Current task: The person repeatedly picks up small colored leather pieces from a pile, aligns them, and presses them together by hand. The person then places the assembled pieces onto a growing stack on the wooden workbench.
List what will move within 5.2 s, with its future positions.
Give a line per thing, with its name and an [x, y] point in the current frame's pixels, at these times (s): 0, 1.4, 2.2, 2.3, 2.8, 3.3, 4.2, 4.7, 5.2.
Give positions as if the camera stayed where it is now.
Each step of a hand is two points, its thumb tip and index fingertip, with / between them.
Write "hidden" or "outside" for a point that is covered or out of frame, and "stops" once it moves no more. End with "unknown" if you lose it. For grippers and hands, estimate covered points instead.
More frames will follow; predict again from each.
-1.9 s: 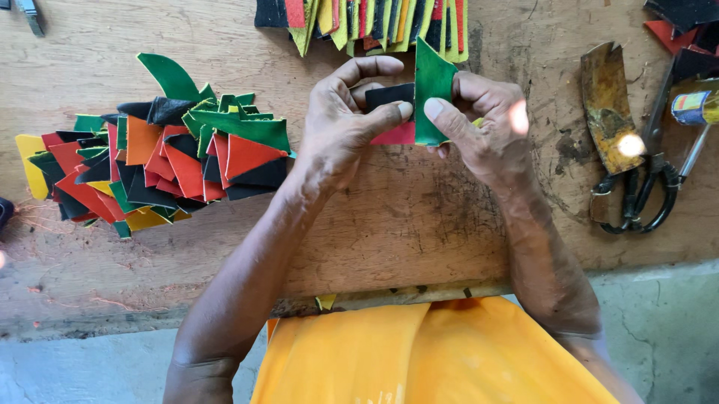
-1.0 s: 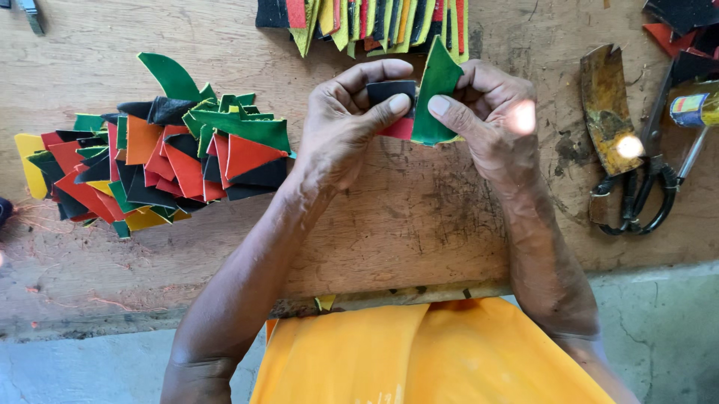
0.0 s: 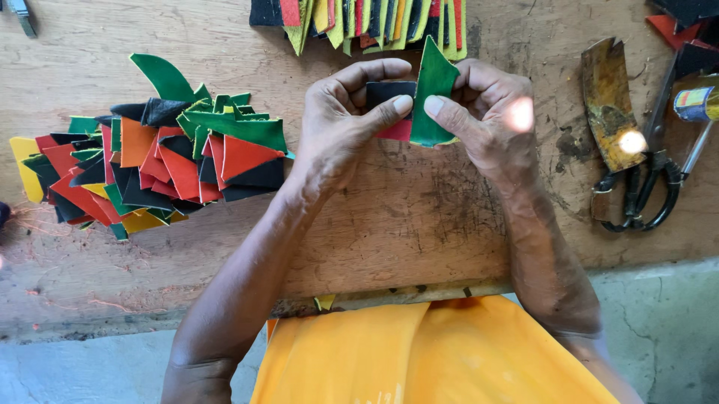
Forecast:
black and crimson leather piece: [391, 110] [392, 136] [398, 109] [398, 110] [394, 117] [400, 109] [422, 144] stops
pointed green leather piece: [433, 92] [425, 115] [439, 87] [439, 88] [429, 95] [440, 85] [450, 128] [429, 113] [429, 113]
small dark rubbing block: hidden hidden hidden hidden hidden hidden [503, 172] [434, 139] hidden
left hand: [409, 102]/[405, 66] [406, 108]/[410, 72] [412, 113]/[410, 69] [414, 113]/[410, 71] [411, 118]/[412, 81] [412, 107]/[411, 68] [418, 158]/[421, 123] [426, 206]/[420, 162] [420, 204]/[415, 160]
right hand: [431, 103]/[432, 96] [419, 111]/[425, 117] [432, 106]/[430, 109] [431, 106]/[430, 110] [423, 109]/[431, 119] [432, 104]/[431, 104] [498, 175]/[519, 163] [438, 142]/[450, 140] [430, 149]/[439, 138]

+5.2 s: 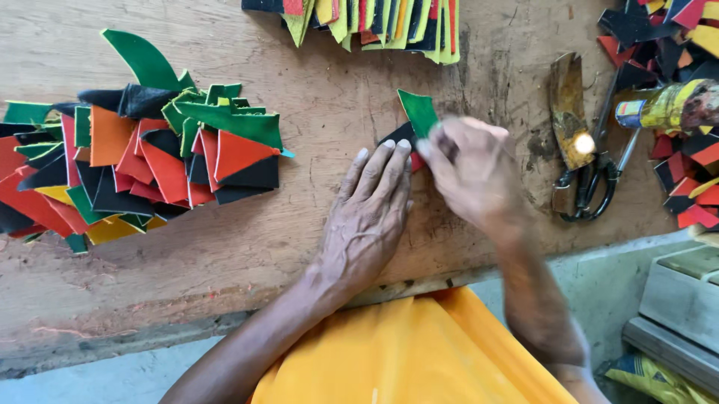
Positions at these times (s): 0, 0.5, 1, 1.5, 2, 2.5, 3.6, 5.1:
black and crimson leather piece: [403, 145] [403, 145] [403, 145] [403, 145] [403, 145] [414, 160] [402, 141] [413, 135]
pointed green leather piece: [419, 113] [419, 113] [419, 113] [419, 113] [419, 113] [429, 133] [417, 183] [421, 162]
small dark rubbing block: hidden hidden hidden hidden hidden [477, 129] [405, 169] [493, 120]
left hand: [405, 204]/[401, 160] [400, 207]/[410, 159] [404, 202]/[408, 156] [404, 202]/[407, 157] [405, 201]/[408, 159] [412, 198]/[398, 132] [390, 228]/[409, 186] [405, 175]/[409, 114]
right hand: [420, 150]/[428, 140] [423, 122]/[433, 125] [412, 122]/[424, 120] [419, 118]/[429, 124] [453, 163]/[454, 165] [477, 131]/[482, 132] [398, 138]/[411, 142] [443, 138]/[460, 127]

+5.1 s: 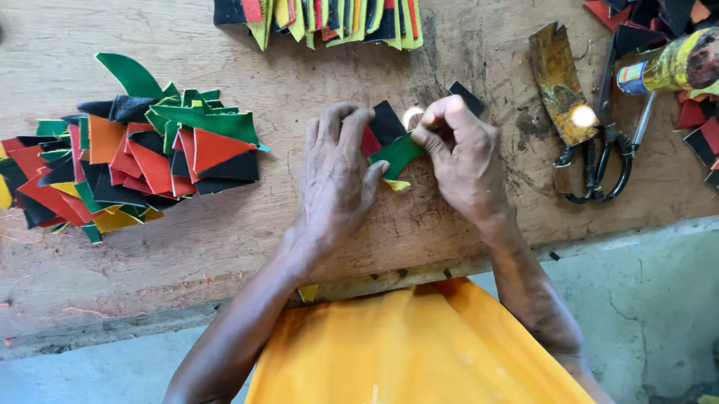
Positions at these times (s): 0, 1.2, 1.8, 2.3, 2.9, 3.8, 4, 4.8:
black and crimson leather piece: [380, 128] [208, 165] [180, 168] stops
pointed green leather piece: [399, 154] [254, 142] [216, 140] stops
black and orange leather piece: hidden hidden [411, 6] [438, 13] [441, 30] [351, 87] [345, 89] [323, 71]
notched green leather piece: hidden hidden hidden [449, 7] [464, 23] [375, 75] [361, 73] [399, 56]
left hand: [380, 167]/[368, 108] [377, 168]/[380, 152] [358, 110]/[353, 69] [420, 75]/outside [409, 61]/outside [349, 71]/[345, 50] [344, 85]/[326, 47] [324, 90]/[309, 55]
right hand: [415, 128]/[431, 114] [230, 115]/[206, 114] outside [438, 38]/[447, 13] [472, 26]/outside [400, 84]/[407, 82] [371, 103]/[372, 53] [402, 68]/[402, 38]

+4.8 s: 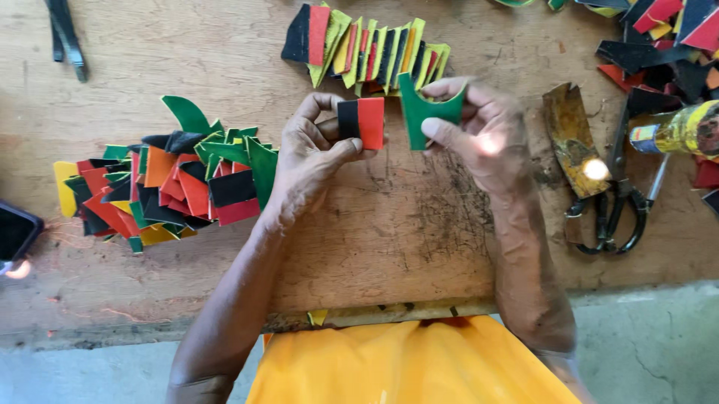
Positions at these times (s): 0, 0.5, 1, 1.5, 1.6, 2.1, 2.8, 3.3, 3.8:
notched green leather piece: [427, 112] [398, 116] [396, 118] [397, 118] stops
left hand: [360, 138]/[350, 110] [356, 129]/[353, 103] [358, 130]/[354, 103] [361, 132]/[357, 105] [361, 132]/[358, 105] [360, 132]/[358, 106] [362, 133]/[359, 108] [365, 135]/[359, 109] [375, 155]/[365, 112]
right hand: [430, 122]/[430, 97] [404, 131]/[403, 106] [411, 123]/[402, 104] [413, 123]/[404, 106] [413, 124]/[403, 105] [415, 121]/[401, 107] [418, 120]/[400, 109] [403, 137]/[396, 114] [387, 150]/[396, 118]

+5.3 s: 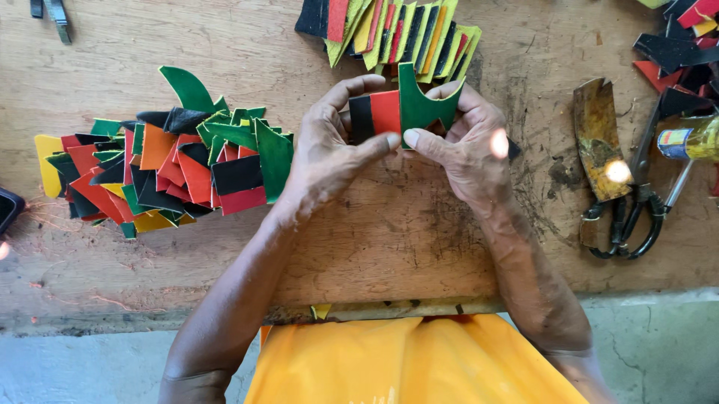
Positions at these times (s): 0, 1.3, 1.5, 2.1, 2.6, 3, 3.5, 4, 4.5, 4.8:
black and orange leather piece: [375, 116] [379, 126] [382, 136] [385, 133] [386, 142] [385, 150] [392, 138] [385, 134] [398, 140] [409, 153]
notched green leather piece: [422, 108] [425, 123] [427, 128] [426, 125] [421, 137] [419, 143] [429, 130] [428, 123] [438, 132] [440, 146]
left hand: [397, 139]/[380, 82] [398, 134]/[395, 104] [401, 145]/[401, 111] [399, 124]/[401, 95] [399, 127]/[393, 95] [400, 130]/[396, 96] [407, 123]/[396, 73] [404, 139]/[386, 79] [413, 146]/[405, 103] [401, 155]/[406, 127]
right hand: [411, 133]/[421, 102] [411, 142]/[415, 123] [415, 141]/[415, 129] [420, 125]/[421, 110] [420, 126]/[423, 113] [415, 128]/[417, 116] [425, 132]/[428, 112] [423, 138]/[428, 103] [488, 108]/[488, 93] [502, 150]/[519, 144]

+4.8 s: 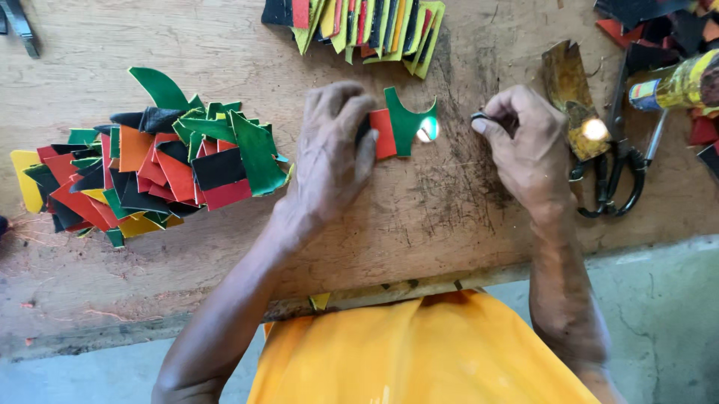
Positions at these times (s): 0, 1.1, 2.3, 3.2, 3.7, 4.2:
small dark rubbing block: [479, 117] hidden hidden [452, 143] hidden hidden
black and orange leather piece: [377, 134] [374, 147] [374, 147] [374, 147] [393, 147] [394, 154]
notched green leather piece: [407, 122] [393, 111] [393, 111] [393, 111] [412, 120] [417, 113]
left hand: [371, 137]/[373, 109] [366, 160]/[354, 141] [368, 153]/[357, 138] [380, 163]/[364, 131] [400, 165]/[385, 116] [365, 132]/[359, 106]
right hand: [470, 124]/[484, 116] [377, 141]/[382, 134] [383, 145]/[392, 145] [443, 145]/[456, 109] [406, 152]/[444, 102] [434, 137]/[455, 97]

